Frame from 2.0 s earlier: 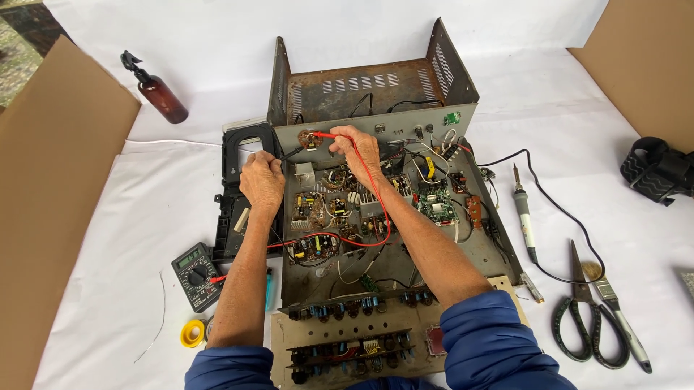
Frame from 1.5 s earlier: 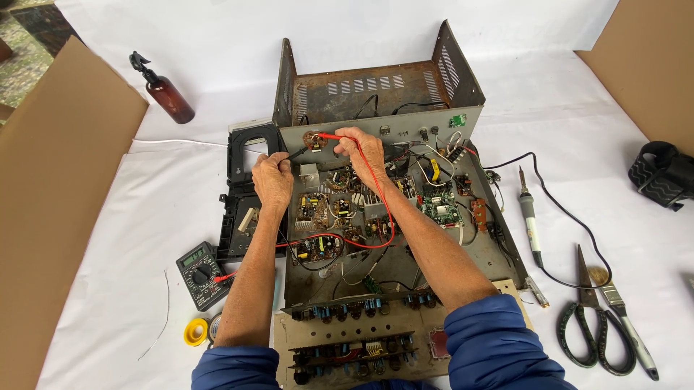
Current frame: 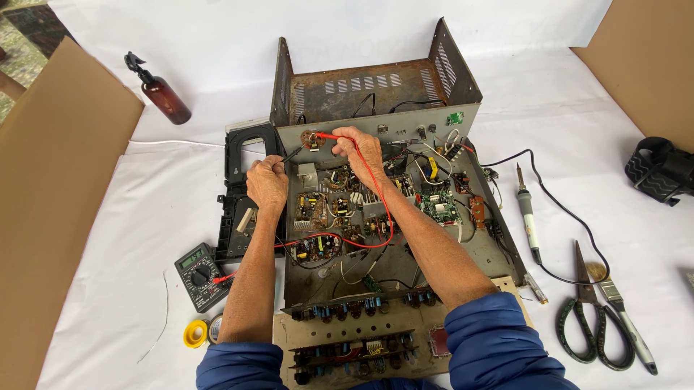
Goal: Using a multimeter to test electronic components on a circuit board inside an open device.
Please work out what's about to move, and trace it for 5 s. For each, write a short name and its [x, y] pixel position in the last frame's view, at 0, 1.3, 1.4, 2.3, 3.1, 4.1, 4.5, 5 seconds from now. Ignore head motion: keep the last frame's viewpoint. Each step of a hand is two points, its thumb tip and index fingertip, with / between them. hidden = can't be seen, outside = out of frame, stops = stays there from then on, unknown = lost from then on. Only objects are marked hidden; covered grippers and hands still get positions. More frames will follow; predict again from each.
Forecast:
red multimeter probe: [326, 135] [326, 136] [326, 136] [326, 135] [346, 132] [349, 172] stops
black multimeter probe: [291, 156] [292, 155] [291, 155] [291, 154] [316, 182] stops
left hand: [277, 166]/[282, 163] [278, 167]/[282, 163] [278, 166]/[281, 163] [278, 164]/[281, 162] [308, 188]/[310, 185] [308, 190]/[310, 187] stops
right hand: [340, 140]/[333, 134] [340, 139]/[334, 134] [340, 139]/[334, 134] [340, 139]/[334, 134] [357, 136]/[350, 129] [357, 171]/[352, 168] stops

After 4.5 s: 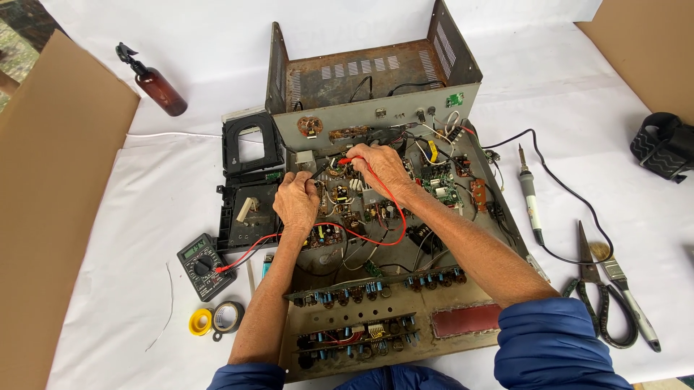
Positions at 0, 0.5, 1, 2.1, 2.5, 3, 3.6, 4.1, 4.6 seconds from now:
black multimeter probe: [317, 174] [317, 175] [318, 176] [329, 159] [330, 159] [330, 157] [334, 158] [332, 158] [318, 162]
left hand: [309, 182]/[311, 178] [308, 183]/[311, 179] [308, 184]/[310, 181] [327, 167]/[328, 167] [328, 166]/[327, 166] [329, 165]/[325, 161] [331, 164]/[326, 162] [331, 164]/[326, 162] [306, 167]/[309, 163]

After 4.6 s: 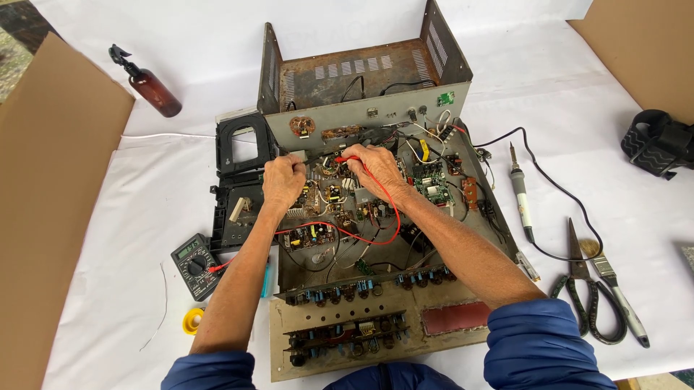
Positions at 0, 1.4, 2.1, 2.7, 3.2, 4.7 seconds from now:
red multimeter probe: [343, 159] [339, 160] [341, 160] [349, 150] [431, 120] [432, 125]
black multimeter probe: [311, 161] [310, 178] [311, 181] [307, 182] [314, 185] [372, 144]
left hand: [300, 166]/[303, 162] [301, 186]/[303, 184] [303, 189]/[305, 186] [296, 190]/[300, 186] [298, 196]/[306, 190] [381, 160]/[379, 149]
right hand: [349, 160]/[343, 156] [349, 163]/[340, 159] [348, 164]/[340, 160] [358, 154]/[347, 146] [444, 130]/[438, 118] [439, 128]/[436, 123]

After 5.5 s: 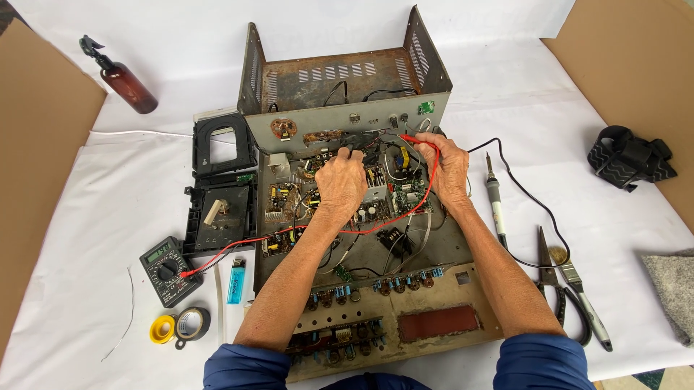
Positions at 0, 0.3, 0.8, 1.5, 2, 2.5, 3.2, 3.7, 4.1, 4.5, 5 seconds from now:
red multimeter probe: [412, 139] [411, 139] [409, 140] [411, 139] [412, 142] [388, 141] [380, 144] [375, 149] [385, 149] [400, 149] [423, 139]
black multimeter probe: [351, 154] [350, 154] [349, 155] [348, 156] [345, 158] [344, 158] [332, 154] [335, 153] [340, 153] stops
left hand: [361, 168]/[357, 159] [361, 169]/[358, 160] [358, 167]/[355, 161] [357, 175]/[355, 162] [355, 177]/[352, 165] [354, 178]/[352, 167] [344, 170]/[339, 163] [344, 168]/[341, 160] stops
right hand: [419, 143]/[415, 136] [420, 143]/[417, 135] [415, 144]/[412, 136] [417, 142]/[412, 135] [420, 146]/[415, 139] [395, 143]/[389, 136] [390, 145]/[385, 142] [382, 142]/[379, 142] [392, 151]/[387, 146] [415, 150]/[408, 145] [438, 144]/[432, 137]

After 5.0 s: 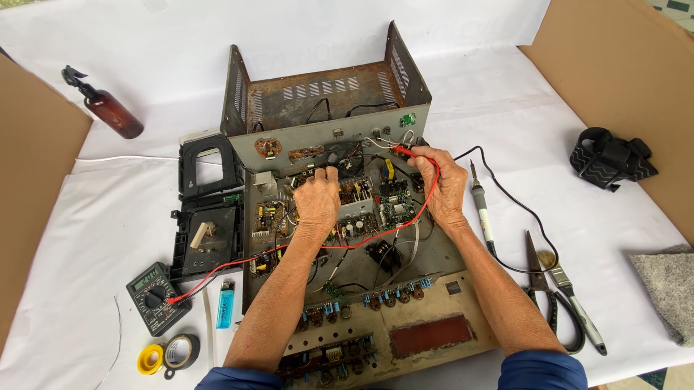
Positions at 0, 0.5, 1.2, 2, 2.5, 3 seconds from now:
red multimeter probe: [404, 152] [406, 155] [386, 189] [393, 187] [380, 178] [356, 165]
right hand: [419, 156]/[413, 149] [421, 163]/[416, 155] [397, 192]/[390, 187] [402, 192]/[396, 186] [392, 185]/[384, 177] [362, 161]/[356, 157]

